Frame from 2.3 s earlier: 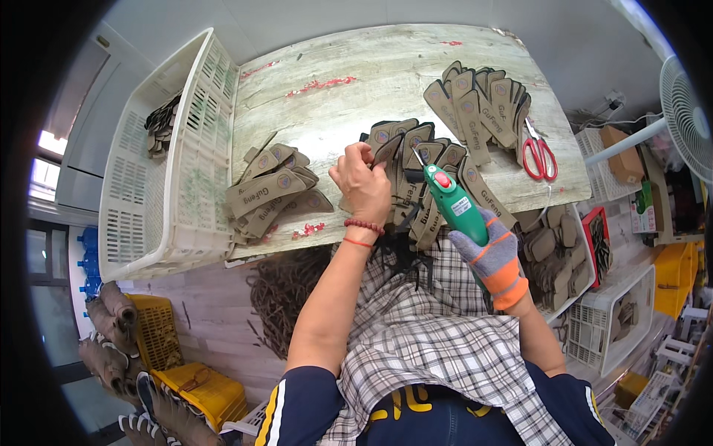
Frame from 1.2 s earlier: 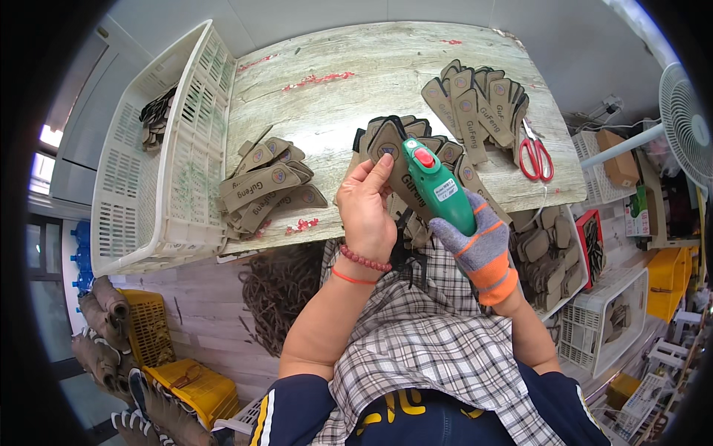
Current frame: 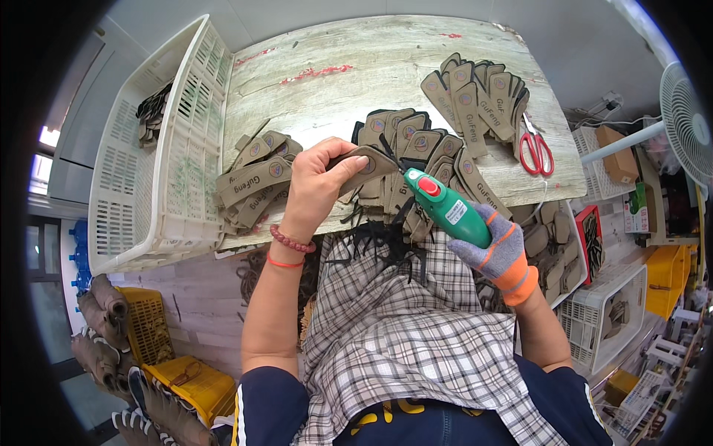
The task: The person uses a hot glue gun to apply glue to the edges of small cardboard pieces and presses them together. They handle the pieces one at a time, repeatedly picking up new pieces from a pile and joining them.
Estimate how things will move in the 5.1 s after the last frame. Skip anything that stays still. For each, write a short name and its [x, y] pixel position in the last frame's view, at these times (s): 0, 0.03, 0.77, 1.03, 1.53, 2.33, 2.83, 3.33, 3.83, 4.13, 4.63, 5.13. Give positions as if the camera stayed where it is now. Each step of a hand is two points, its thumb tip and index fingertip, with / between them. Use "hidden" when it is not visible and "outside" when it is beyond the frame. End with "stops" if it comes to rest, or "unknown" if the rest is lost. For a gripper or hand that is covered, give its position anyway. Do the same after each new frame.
green electric cutter: [448, 209] [447, 210] [454, 207] [453, 201] [433, 184] [448, 177] [451, 187] [449, 203] [440, 208] [440, 203] [448, 209] [440, 212]
brown GuFeng piece: [362, 167] [362, 168] [274, 169] [259, 180] stops
brown GuFeng piece: [373, 128] [373, 128] [373, 128] [375, 154] [358, 136] [411, 178] [381, 169] [367, 163] [368, 183] [330, 184] [280, 171] [248, 156]
left hand: [363, 162]/[364, 160] [362, 162]/[364, 161] [290, 154]/[281, 140] [375, 135]/[363, 126] [341, 121]/[339, 117] [395, 153]/[396, 154] [378, 149]/[382, 146] [366, 155]/[368, 158] [375, 180]/[370, 180] [336, 179]/[334, 178] [287, 173]/[288, 158] [240, 179]/[234, 175]
right hand: [448, 248]/[462, 205] [447, 249]/[461, 206] [452, 243]/[467, 210] [453, 236]/[465, 208] [430, 221]/[447, 190] [440, 215]/[460, 184] [445, 226]/[465, 191] [450, 243]/[464, 199] [441, 249]/[452, 204] [441, 242]/[455, 202] [446, 245]/[460, 212] [438, 250]/[454, 213]

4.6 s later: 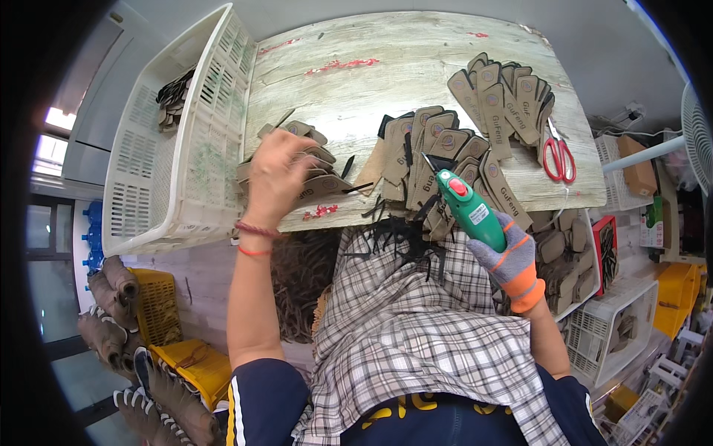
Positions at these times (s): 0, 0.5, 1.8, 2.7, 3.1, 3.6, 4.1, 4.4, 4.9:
green electric cutter: [470, 210] [462, 213] [442, 212] [492, 202] [461, 179] [470, 181] [476, 187] [475, 191] [476, 209]
brown GuFeng piece: [303, 162] [271, 146] [338, 161] [286, 171] stops
brown GuFeng piece: hidden hidden [419, 139] [423, 129] [393, 119] [426, 135] [411, 171] [407, 169] [397, 165]
left hand: [309, 164]/[311, 149] [262, 168]/[255, 164] [381, 171]/[371, 163] [430, 129]/[416, 129] [370, 106]/[365, 104] [412, 133]/[407, 133] [405, 153]/[404, 148] [401, 151]/[404, 145] [397, 156]/[397, 156]
right hand: [466, 246]/[482, 214] [458, 250]/[475, 214] [439, 252]/[457, 213] [484, 233]/[501, 211] [456, 215]/[475, 186] [460, 218]/[480, 188] [466, 225]/[489, 191] [466, 231]/[489, 193] [473, 246]/[489, 206]

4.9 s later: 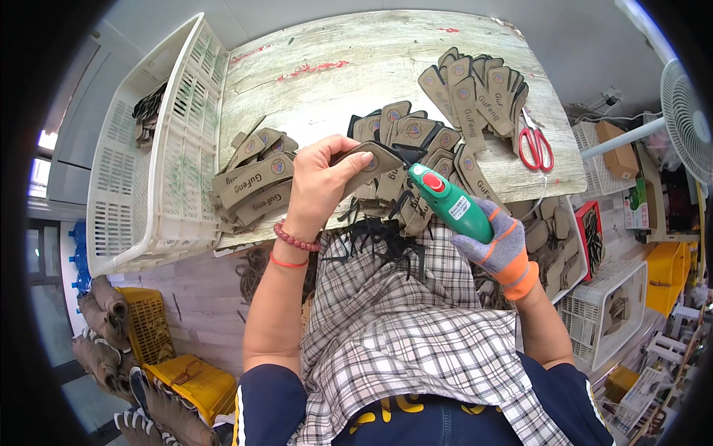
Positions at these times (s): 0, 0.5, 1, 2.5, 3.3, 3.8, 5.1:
green electric cutter: [451, 204] [443, 212] [447, 208] [454, 193] [439, 175] [447, 174] [448, 203]
brown GuFeng piece: [368, 165] [368, 181] [350, 175] [238, 169] stops
brown GuFeng piece: [368, 128] [368, 128] [368, 128] [367, 142] [384, 129] [409, 163] [361, 161]
left hand: [367, 157]/[367, 156] [374, 175]/[372, 174] [361, 162]/[361, 160] [361, 128]/[352, 130] [371, 128]/[365, 126] [393, 151]/[388, 150] [360, 153]/[361, 149]
right hand: [451, 242]/[465, 200] [446, 252]/[454, 208] [448, 245]/[461, 207] [453, 227]/[466, 201] [433, 213]/[450, 186] [439, 211]/[454, 185] [448, 245]/[461, 199]

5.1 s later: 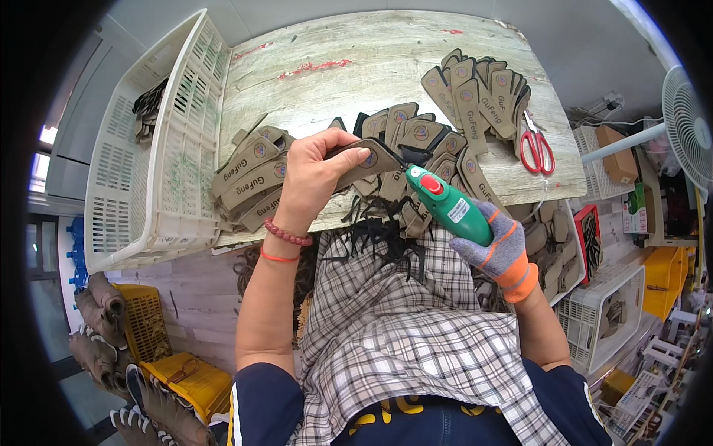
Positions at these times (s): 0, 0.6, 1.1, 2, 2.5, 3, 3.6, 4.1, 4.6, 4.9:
green electric cutter: [450, 205] [440, 200] [438, 206] [448, 197] [445, 193] [432, 183] [443, 178] [447, 188] [450, 195] [449, 204]
brown GuFeng piece: [365, 161] [373, 173] [329, 157] [252, 153] stops
brown GuFeng piece: [338, 125] [338, 125] [338, 125] [338, 125] [347, 139] [374, 130] [405, 165] [374, 169] [367, 155] [365, 159]
left hand: [364, 152]/[365, 149] [365, 163]/[364, 158] [343, 160]/[340, 156] [310, 149]/[311, 149] [340, 145]/[321, 130] [355, 121]/[350, 119] [391, 149]/[388, 152] [371, 151]/[373, 147] [364, 147]/[366, 148] [360, 153]/[361, 152]
right hand: [450, 247]/[463, 202] [440, 244]/[456, 196] [434, 244]/[453, 207] [445, 233]/[461, 202] [441, 229]/[457, 202] [427, 221]/[446, 188] [435, 217]/[455, 186] [442, 227]/[461, 192] [447, 236]/[464, 195] [450, 246]/[462, 203]

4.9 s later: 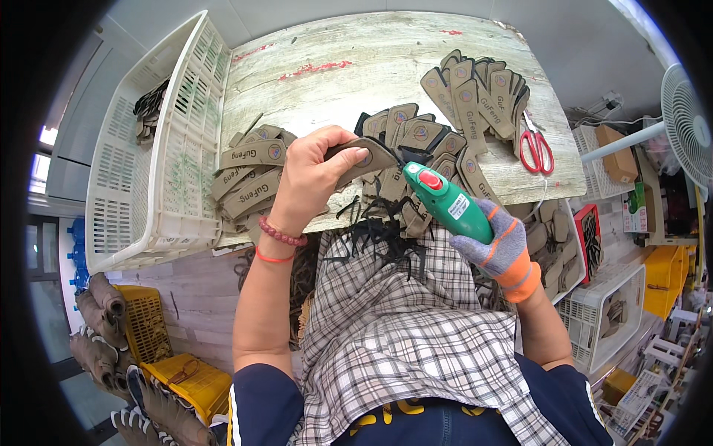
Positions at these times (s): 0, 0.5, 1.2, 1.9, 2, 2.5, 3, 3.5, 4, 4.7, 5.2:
green electric cutter: [449, 203] [435, 206] [422, 221] [450, 205] [451, 203] [459, 198] [470, 187] [445, 178] [456, 174] [461, 184] [459, 200]
brown GuFeng piece: [365, 159] [368, 184] [347, 197] [260, 183] stops
brown GuFeng piece: [374, 126] [374, 126] [374, 126] [374, 126] [374, 126] [374, 126] [397, 118] [393, 119] [418, 141] [393, 157] [376, 155]
left hand: [361, 153]/[361, 152] [367, 180]/[363, 180] [353, 198]/[345, 194] [356, 133]/[347, 125] [356, 134]/[349, 127] [349, 124]/[337, 119] [384, 112]/[380, 108] [371, 108]/[370, 107] [399, 134]/[400, 132] [386, 140]/[391, 138] [374, 146]/[376, 147]
right hand: [450, 245]/[462, 202] [438, 248]/[448, 205] [429, 261]/[435, 218] [450, 239]/[461, 211] [451, 239]/[462, 211] [456, 232]/[468, 207] [464, 218]/[476, 198] [438, 214]/[455, 185] [445, 211]/[464, 184] [454, 224]/[474, 189] [459, 239]/[472, 199]

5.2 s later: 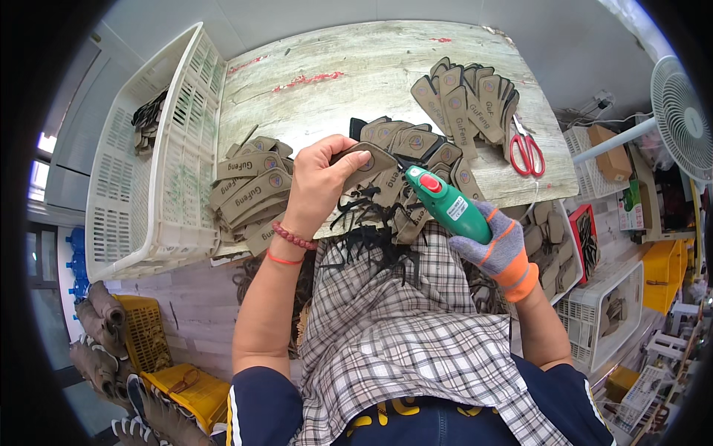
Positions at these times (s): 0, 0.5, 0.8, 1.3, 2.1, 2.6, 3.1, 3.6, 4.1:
green electric cutter: [449, 205] [438, 209] [444, 203] [479, 202] [436, 185] [446, 182] [448, 190] [442, 205] [413, 207]
brown GuFeng piece: [365, 164] [367, 185] [296, 179] [250, 167] stops
brown GuFeng piece: [410, 145] [410, 145] [410, 145] [419, 146] [384, 138] [399, 180] [373, 165] [360, 165] [352, 196]
left hand: [365, 155]/[366, 156] [369, 180]/[369, 179] [303, 172]/[302, 166] [409, 147]/[405, 137] [367, 135]/[374, 132] [386, 156]/[393, 155] [372, 147]/[377, 146] [362, 159]/[358, 162] [363, 189]/[361, 188]
right hand: [450, 243]/[462, 203] [440, 250]/[450, 207] [444, 241]/[456, 207] [474, 232]/[483, 216] [429, 223]/[447, 193] [438, 220]/[457, 190] [444, 229]/[459, 198] [444, 246]/[454, 206] [418, 247]/[429, 206]

